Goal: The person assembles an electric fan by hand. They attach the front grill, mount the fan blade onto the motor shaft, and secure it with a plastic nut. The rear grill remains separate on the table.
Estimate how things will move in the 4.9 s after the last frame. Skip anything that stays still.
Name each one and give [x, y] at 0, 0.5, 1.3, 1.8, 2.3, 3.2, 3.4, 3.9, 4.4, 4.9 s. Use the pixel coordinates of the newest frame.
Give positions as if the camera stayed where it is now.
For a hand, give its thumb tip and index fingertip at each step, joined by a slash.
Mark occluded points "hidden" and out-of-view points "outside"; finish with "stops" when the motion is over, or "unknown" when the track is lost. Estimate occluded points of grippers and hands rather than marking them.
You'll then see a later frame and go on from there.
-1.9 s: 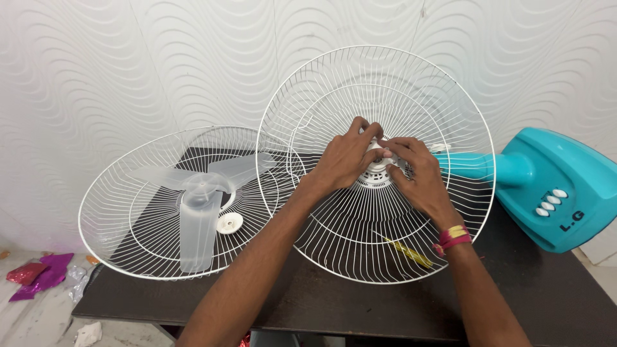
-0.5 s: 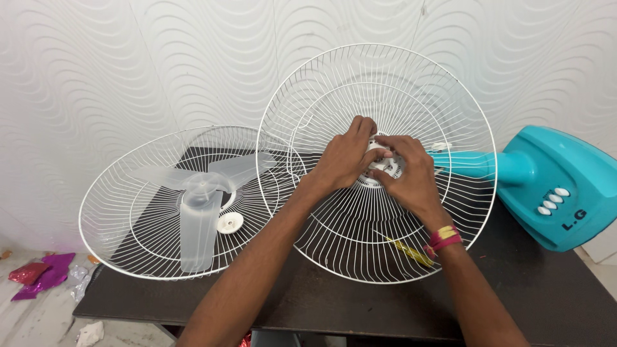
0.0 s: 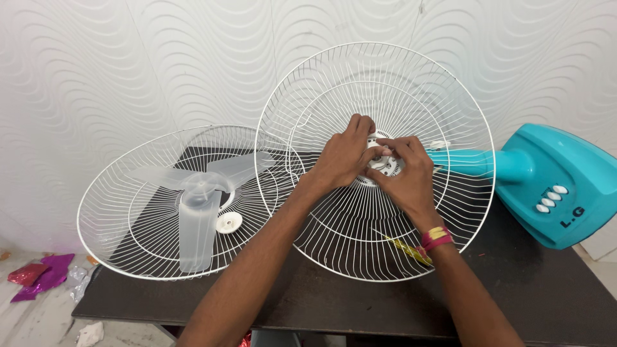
right hand: [365, 171]/[378, 143] [366, 171]/[374, 141] [364, 173]/[376, 141] [363, 177]/[382, 138] [361, 172]/[388, 145] [386, 152]/[405, 138] [380, 158]/[395, 136] [390, 160]/[395, 133] [383, 173]/[395, 142] [382, 167]/[397, 141]

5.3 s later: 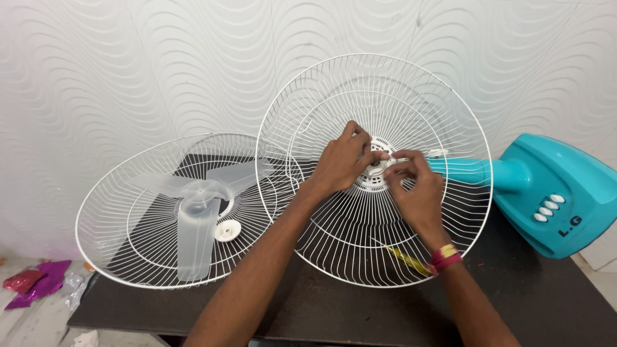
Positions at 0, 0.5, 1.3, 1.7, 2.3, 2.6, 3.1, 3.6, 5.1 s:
left hand: [385, 154]/[363, 155] [383, 153]/[375, 149] [387, 154]/[366, 151] [387, 153]/[373, 149] [388, 156]/[366, 144] [388, 154]/[366, 143] [388, 156]/[365, 141] [384, 156]/[365, 149] [383, 157]/[368, 149]
right hand: [389, 171]/[395, 155] [374, 175]/[386, 152] [376, 180]/[383, 143] [372, 179]/[381, 150] [367, 178]/[378, 144] [361, 181]/[374, 142] [371, 170]/[383, 153] [363, 183]/[386, 167] [373, 187]/[385, 182]

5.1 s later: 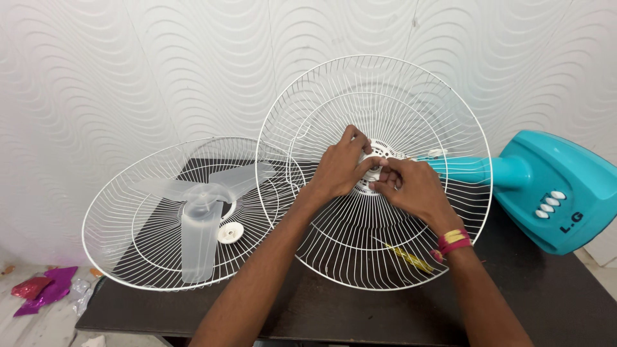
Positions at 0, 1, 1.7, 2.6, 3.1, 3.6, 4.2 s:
right hand: [371, 187]/[384, 181] [367, 182]/[372, 147] [375, 166]/[388, 160] [363, 180]/[368, 153] [373, 162]/[380, 160] [362, 186]/[370, 149] [368, 181]/[369, 156]

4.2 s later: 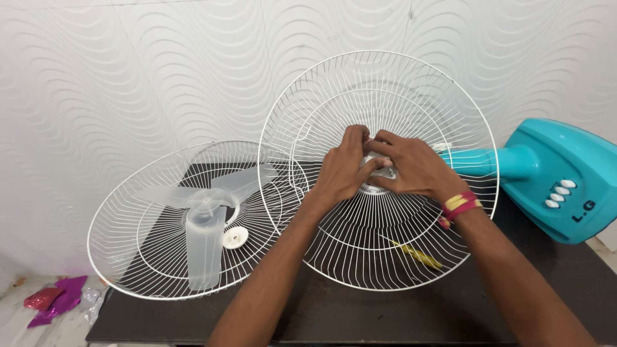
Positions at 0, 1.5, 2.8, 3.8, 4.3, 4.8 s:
left hand: [385, 158]/[364, 136] [391, 167]/[366, 149] [379, 181]/[357, 160] [365, 184]/[367, 157] [364, 179]/[373, 151] [361, 177]/[376, 152]
right hand: [370, 180]/[370, 155] [370, 159]/[389, 158] [379, 192]/[387, 160] [396, 173]/[388, 166] [392, 181]/[384, 175] [387, 190]/[385, 179]

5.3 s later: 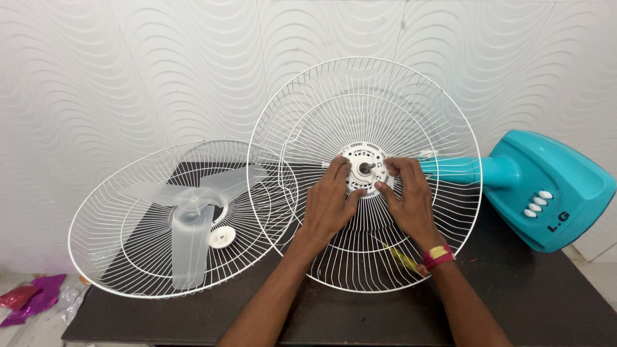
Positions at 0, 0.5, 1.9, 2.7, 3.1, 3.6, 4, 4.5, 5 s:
left hand: [364, 190]/[345, 164] [350, 186]/[345, 170] [335, 196]/[351, 165] [341, 193]/[360, 156] [342, 190]/[365, 153] [346, 187]/[368, 154] [343, 185]/[368, 154] [351, 185]/[356, 156] [353, 172]/[353, 157]
right hand: [374, 180]/[385, 160] [372, 182]/[367, 153] [357, 187]/[382, 165] [348, 179]/[377, 174] [348, 176]/[377, 180] [352, 177]/[377, 183] [352, 175]/[377, 180] [364, 177]/[379, 161] [378, 186]/[371, 150]

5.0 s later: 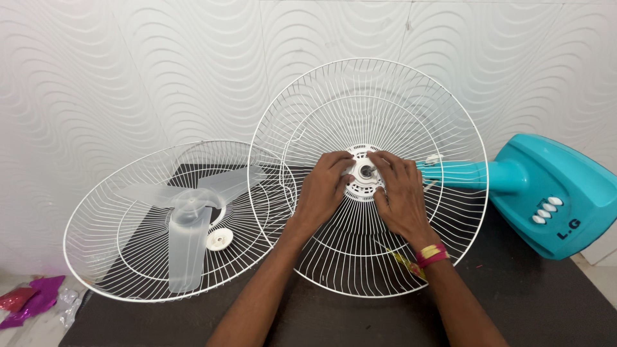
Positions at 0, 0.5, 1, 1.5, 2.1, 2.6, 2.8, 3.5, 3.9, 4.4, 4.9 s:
translucent three-wing fan blade: [191, 205] [191, 205] [191, 205] [185, 206] [170, 186] [205, 131] [283, 148] [344, 163] [340, 172] [336, 171] [327, 168]
left hand: [353, 177]/[353, 161] [348, 181]/[353, 160] [271, 190]/[277, 174] [189, 207]/[161, 193] [165, 199]/[154, 221] [201, 168]/[209, 183] [272, 179]/[277, 189] [330, 193]/[338, 202] [335, 192]/[343, 202] [324, 182]/[349, 200] [317, 180]/[343, 194]
right hand: [379, 192]/[371, 155] [375, 189]/[373, 153] [374, 188]/[373, 155] [374, 188]/[373, 156] [375, 187]/[374, 158] [375, 189]/[375, 160] [376, 189]/[377, 160] [374, 187]/[383, 157] [375, 183]/[386, 152] [391, 180]/[392, 172] [397, 183]/[395, 179]

